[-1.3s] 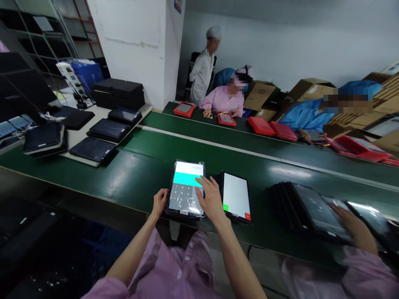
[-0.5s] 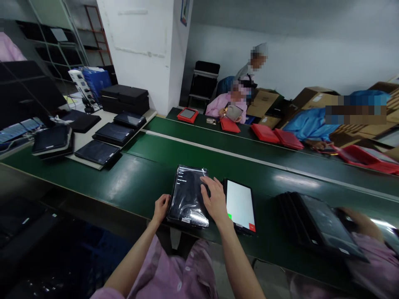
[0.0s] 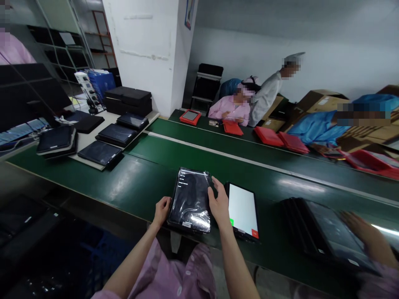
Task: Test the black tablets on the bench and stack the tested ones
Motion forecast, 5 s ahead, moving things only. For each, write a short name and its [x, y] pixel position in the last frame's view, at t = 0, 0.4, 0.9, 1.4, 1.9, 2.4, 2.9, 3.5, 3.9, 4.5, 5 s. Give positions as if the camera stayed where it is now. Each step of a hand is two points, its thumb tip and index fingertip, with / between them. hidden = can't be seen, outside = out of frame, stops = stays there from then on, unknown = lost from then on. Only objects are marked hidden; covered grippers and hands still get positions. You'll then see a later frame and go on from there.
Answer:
black tablet with protective film: [191, 199] [191, 200] [192, 199] [191, 199] [191, 199] [191, 199] [190, 198] [190, 198] [191, 198] [241, 207] [246, 207]
left hand: [171, 200]/[173, 202] [171, 199]/[173, 202] [171, 199]/[173, 202] [171, 200]/[173, 203] [171, 200]/[172, 204] [171, 200]/[172, 203] [162, 195]/[169, 195] [175, 223]/[174, 204] [170, 197]/[170, 195] [216, 204]/[213, 195] [209, 178]/[205, 176]
right hand: [210, 187]/[212, 177] [209, 188]/[212, 178] [210, 187]/[212, 178] [206, 186]/[208, 176] [200, 183]/[196, 178] [204, 188]/[198, 183] [202, 189]/[197, 185] [210, 172]/[204, 171] [210, 185]/[210, 178] [259, 207]/[257, 198] [260, 207]/[261, 201]

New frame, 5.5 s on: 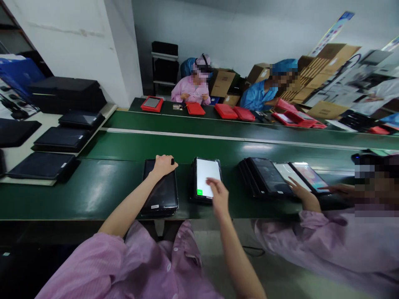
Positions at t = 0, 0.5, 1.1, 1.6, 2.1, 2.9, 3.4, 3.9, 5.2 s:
left hand: [176, 163]/[173, 162] [135, 173]/[141, 175] [142, 193]/[146, 197] stops
right hand: [210, 182]/[207, 179] [181, 194]/[182, 186] [186, 197]/[186, 189] [178, 194]/[181, 180] [170, 212]/[162, 206] [169, 205]/[162, 200] [149, 205]/[142, 193] [156, 202]/[150, 190] [169, 183]/[166, 174]

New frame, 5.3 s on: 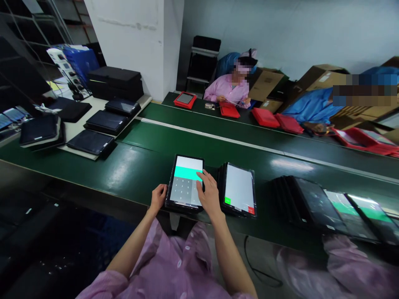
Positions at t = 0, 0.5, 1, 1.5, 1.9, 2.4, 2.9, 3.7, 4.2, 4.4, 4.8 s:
right hand: [198, 181]/[196, 172] [197, 180]/[193, 173] [183, 188]/[180, 179] [201, 178]/[196, 173] [195, 179]/[193, 174] [197, 181]/[195, 173] [198, 181]/[195, 173] [199, 173]/[198, 163] [205, 175]/[206, 167] [206, 175]/[206, 166] [197, 177]/[204, 165]

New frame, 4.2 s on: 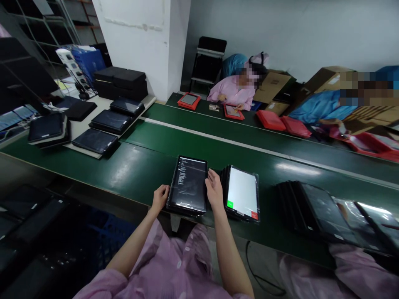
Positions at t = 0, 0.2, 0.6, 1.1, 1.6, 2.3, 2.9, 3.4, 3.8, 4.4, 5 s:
black tablet with protective film: [189, 184] [189, 185] [189, 184] [190, 185] [188, 185] [188, 185] [188, 185] [189, 182] [199, 184] [248, 189] [248, 194]
left hand: [169, 188]/[172, 191] [169, 188]/[172, 191] [169, 187]/[172, 191] [169, 188]/[172, 191] [169, 187]/[172, 191] [169, 188]/[172, 191] [166, 184]/[169, 186] [173, 179]/[175, 179] [183, 183]/[181, 181] [203, 174]/[203, 169] [206, 168]/[205, 167]
right hand: [207, 179]/[209, 170] [208, 179]/[209, 170] [199, 181]/[207, 168] [201, 174]/[199, 167] [199, 172]/[196, 166] [197, 177]/[193, 171] [201, 187]/[198, 177] [207, 190]/[205, 185] [216, 185]/[214, 186] [265, 199]/[267, 191] [266, 203]/[268, 195]

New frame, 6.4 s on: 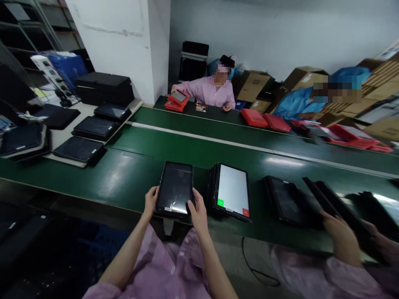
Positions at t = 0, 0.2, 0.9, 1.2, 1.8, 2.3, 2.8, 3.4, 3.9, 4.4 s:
right hand: [191, 200]/[193, 189] [186, 195]/[192, 183] [181, 201]/[193, 182] [198, 188]/[197, 181] [182, 208]/[194, 189] [183, 203]/[194, 189] [185, 201]/[192, 188] [167, 199]/[164, 187] [188, 196]/[188, 188] [186, 189]/[188, 179]

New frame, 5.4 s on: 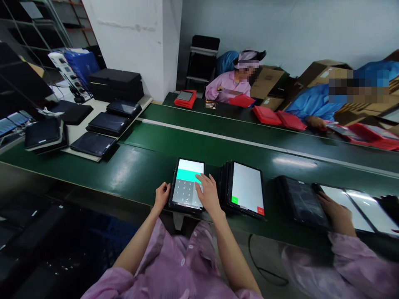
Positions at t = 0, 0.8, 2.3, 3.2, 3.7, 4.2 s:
left hand: [170, 184]/[167, 192] [179, 181]/[174, 173] [170, 187]/[171, 190] stops
right hand: [197, 183]/[195, 176] [201, 187]/[197, 179] [198, 179]/[195, 171] [199, 176]/[198, 170] [207, 184]/[207, 176] [207, 185]/[206, 177]

